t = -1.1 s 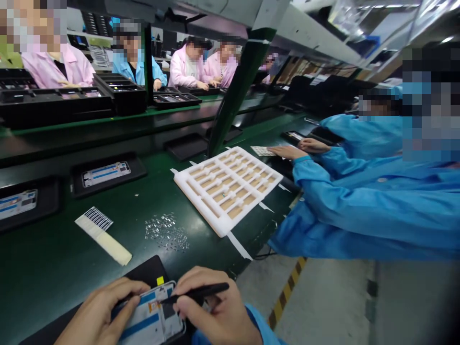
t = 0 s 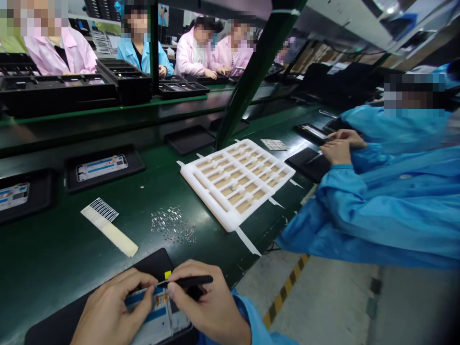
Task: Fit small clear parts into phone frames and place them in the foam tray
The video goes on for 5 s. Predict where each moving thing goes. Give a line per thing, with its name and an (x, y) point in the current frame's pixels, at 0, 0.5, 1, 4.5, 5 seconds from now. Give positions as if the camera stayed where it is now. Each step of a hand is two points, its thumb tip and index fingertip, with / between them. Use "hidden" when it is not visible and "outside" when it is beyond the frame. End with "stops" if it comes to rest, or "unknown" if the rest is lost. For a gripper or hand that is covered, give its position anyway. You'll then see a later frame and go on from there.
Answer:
black tweezers: (185, 282) (187, 296) (206, 268) (212, 285) hidden
right hand: (170, 285)/(165, 286) (168, 296)/(159, 290) (189, 267)/(184, 269) (207, 257)/(200, 261) (201, 244)/(201, 251)

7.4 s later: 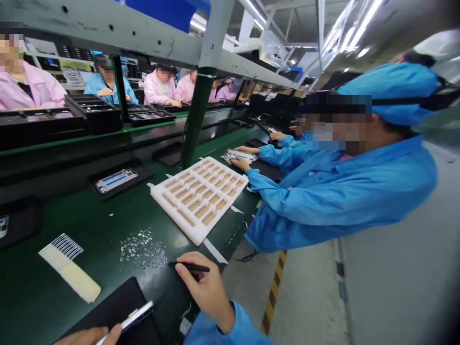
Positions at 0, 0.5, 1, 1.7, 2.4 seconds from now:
black tweezers: (191, 266) (187, 265) (174, 301) (149, 310) (151, 315)
right hand: (175, 264)/(174, 263) (173, 262)/(172, 263) (154, 309)/(149, 311) (134, 318)/(129, 322) (134, 324)/(126, 322)

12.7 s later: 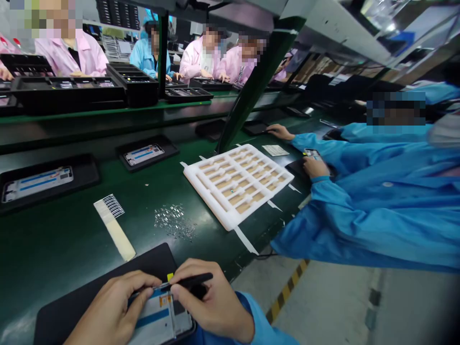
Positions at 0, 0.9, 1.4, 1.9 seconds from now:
black tweezers: (185, 282) (192, 282) (192, 295) (214, 258)
phone frame with blue strips: (155, 316) (157, 310) (157, 311) (157, 304)
left hand: (154, 286)/(164, 290) (157, 285)/(160, 289) (147, 295)/(162, 280) (135, 267)/(135, 250)
right hand: (174, 287)/(166, 287) (176, 286)/(169, 284) (174, 294)/(165, 286) (200, 255)/(195, 255)

